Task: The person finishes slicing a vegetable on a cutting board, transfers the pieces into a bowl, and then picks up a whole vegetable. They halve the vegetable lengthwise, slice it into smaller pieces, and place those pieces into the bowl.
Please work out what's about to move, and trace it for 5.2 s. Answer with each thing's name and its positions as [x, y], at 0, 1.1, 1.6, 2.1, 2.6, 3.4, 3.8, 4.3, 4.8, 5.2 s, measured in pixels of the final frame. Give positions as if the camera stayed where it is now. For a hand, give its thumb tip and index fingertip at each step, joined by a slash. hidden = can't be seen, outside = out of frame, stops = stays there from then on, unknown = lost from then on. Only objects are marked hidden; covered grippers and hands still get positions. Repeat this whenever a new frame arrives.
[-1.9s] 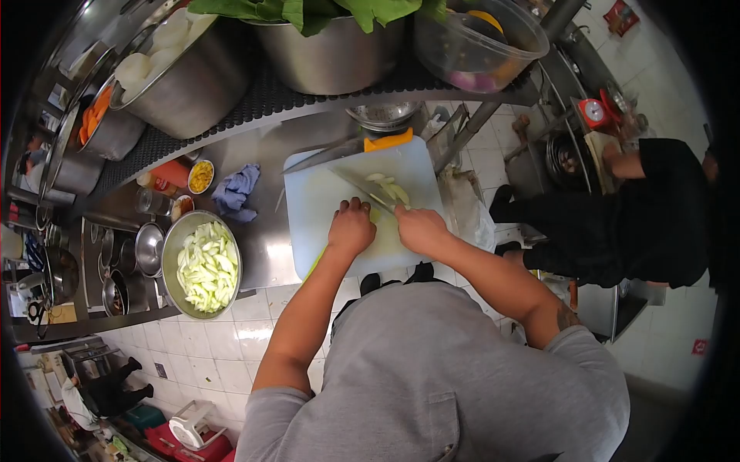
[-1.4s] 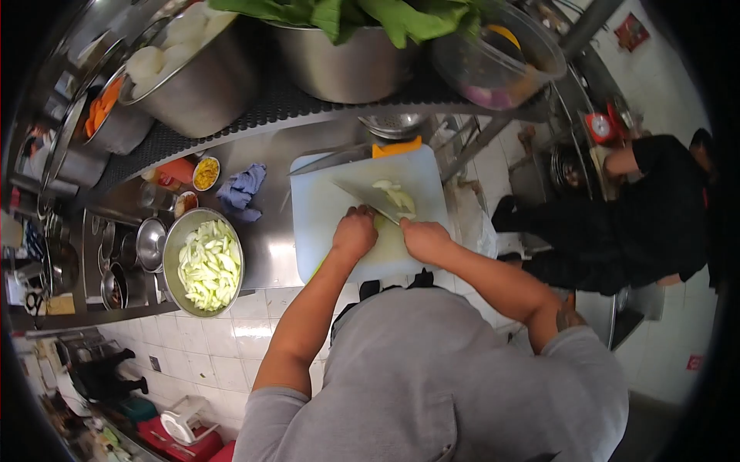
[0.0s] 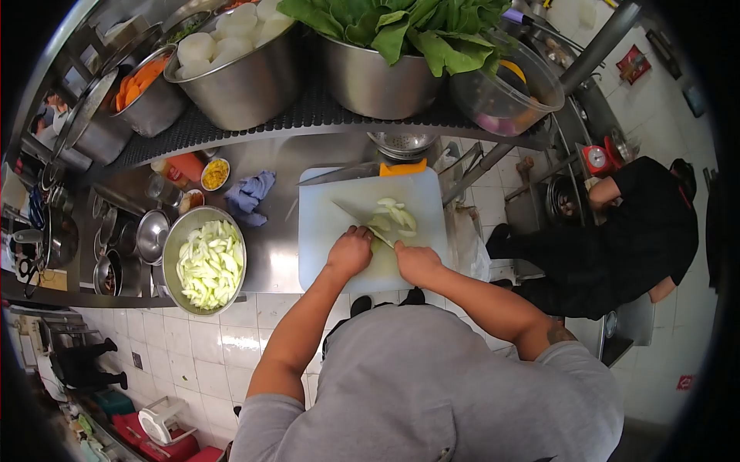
chef's knife with orange handle: [372, 230] [364, 232] [384, 213] [388, 242] [404, 239] [402, 246] [390, 249] [389, 253] [388, 253] [384, 250]
long pale green vegetable piece: [360, 246] [355, 249] [336, 250] [318, 250] [301, 269] [352, 255] [353, 260] [344, 263] stops
left hand: [366, 249]/[366, 239] [360, 251]/[360, 245] [365, 247]/[364, 243] [320, 270]/[306, 250] [307, 282]/[287, 255] [354, 269]/[346, 242] [359, 253]/[358, 234] [363, 255]/[364, 238] stops
right hand: [406, 259]/[405, 252] [396, 260]/[395, 252] [404, 246]/[406, 238] [412, 267]/[418, 265] [428, 266]/[430, 262] [420, 275]/[427, 275] [418, 277]/[422, 273] [417, 283]/[417, 278] [417, 282]/[416, 275] [415, 278]/[413, 273]

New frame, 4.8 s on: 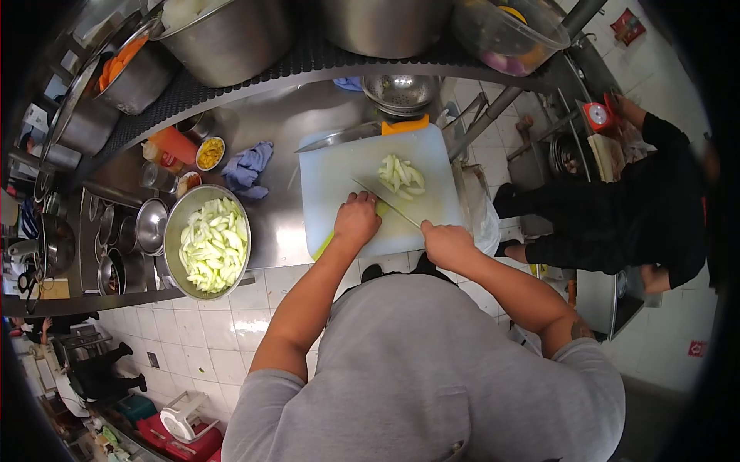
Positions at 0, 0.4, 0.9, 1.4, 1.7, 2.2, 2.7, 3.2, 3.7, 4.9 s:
chef's knife with orange handle: [399, 211] [394, 208] [394, 214] [392, 215] [393, 213] [389, 216] [389, 220] [398, 200] [422, 198] [390, 206]
long pale green vegetable piece: [353, 228] [348, 228] [346, 229] [348, 228] [348, 227] [347, 228] [347, 229] [351, 222] [328, 208] [364, 210]
left hand: [372, 216]/[370, 199] [369, 215]/[368, 202] [367, 216]/[366, 207] [367, 217]/[366, 209] [365, 214]/[364, 206] [364, 217]/[362, 209] [363, 219]/[361, 215] [355, 234]/[345, 208] [356, 202]/[363, 175] [367, 223]/[359, 200]
right hand: [432, 240]/[430, 233] [429, 236]/[427, 230] [427, 241]/[427, 235] [428, 246]/[427, 239] [428, 243]/[426, 236] [427, 244]/[426, 238] [426, 249]/[424, 243] [429, 232]/[433, 227] [442, 234]/[449, 235] [418, 233]/[424, 231]

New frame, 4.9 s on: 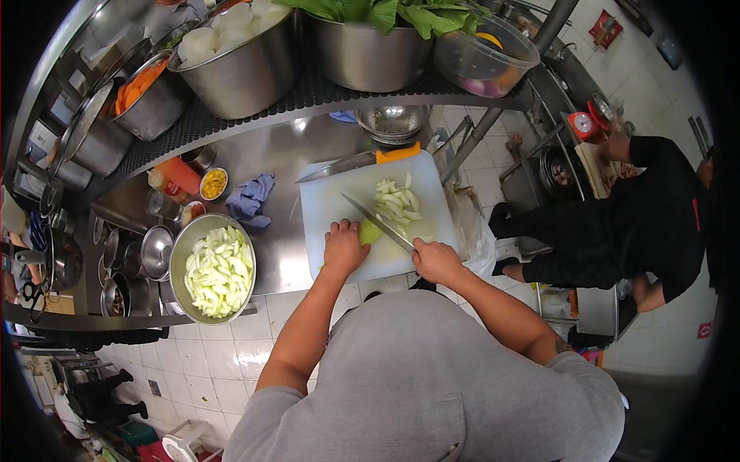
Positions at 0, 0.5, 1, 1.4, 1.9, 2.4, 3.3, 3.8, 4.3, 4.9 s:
chef's knife with orange handle: [387, 230] [428, 214] [404, 220] [374, 211] [377, 224] [371, 225] [362, 222] [357, 221] [356, 224] [350, 223]
long pale green vegetable piece: [363, 236] [338, 252] [356, 246] [365, 240] [359, 246] [361, 246] [365, 244] [363, 245] stops
left hand: [367, 247]/[358, 225] [384, 217]/[384, 201] [370, 249]/[359, 229] [365, 240]/[360, 222] [366, 245]/[365, 230] [361, 243]/[365, 231] [360, 242]/[363, 232] [359, 245]/[361, 237] [357, 246]/[359, 241] [355, 249]/[356, 243]
right hand: [416, 254]/[421, 251] [443, 248]/[450, 247] [429, 253]/[436, 248] [402, 236]/[409, 233] [408, 255]/[409, 250] [403, 251]/[402, 245] [395, 250]/[394, 245] [392, 252]/[391, 246] [389, 255]/[390, 247] [383, 250]/[382, 244]

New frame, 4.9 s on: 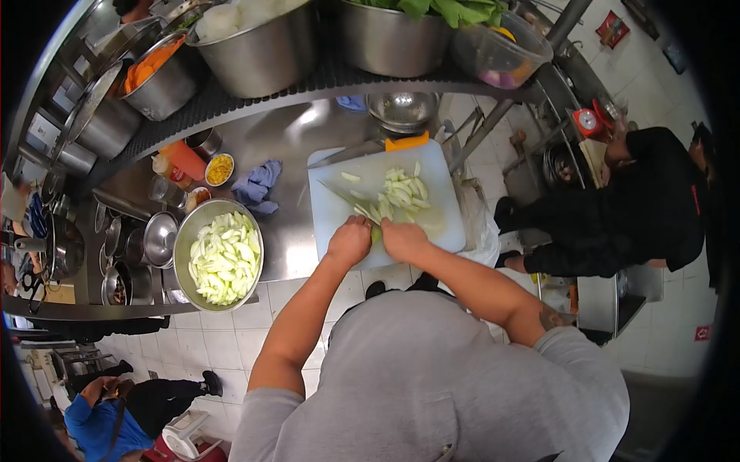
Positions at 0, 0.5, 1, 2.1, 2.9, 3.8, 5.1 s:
chef's knife with orange handle: [360, 209] [355, 207] [357, 210] [374, 203] [367, 209] [358, 207] [356, 211]
right hand: [392, 237]/[391, 231] [386, 239]/[387, 232] [389, 245]/[389, 236] [405, 230]/[406, 223] [401, 237]/[399, 231] [392, 235]/[390, 228] [389, 241]/[388, 234]

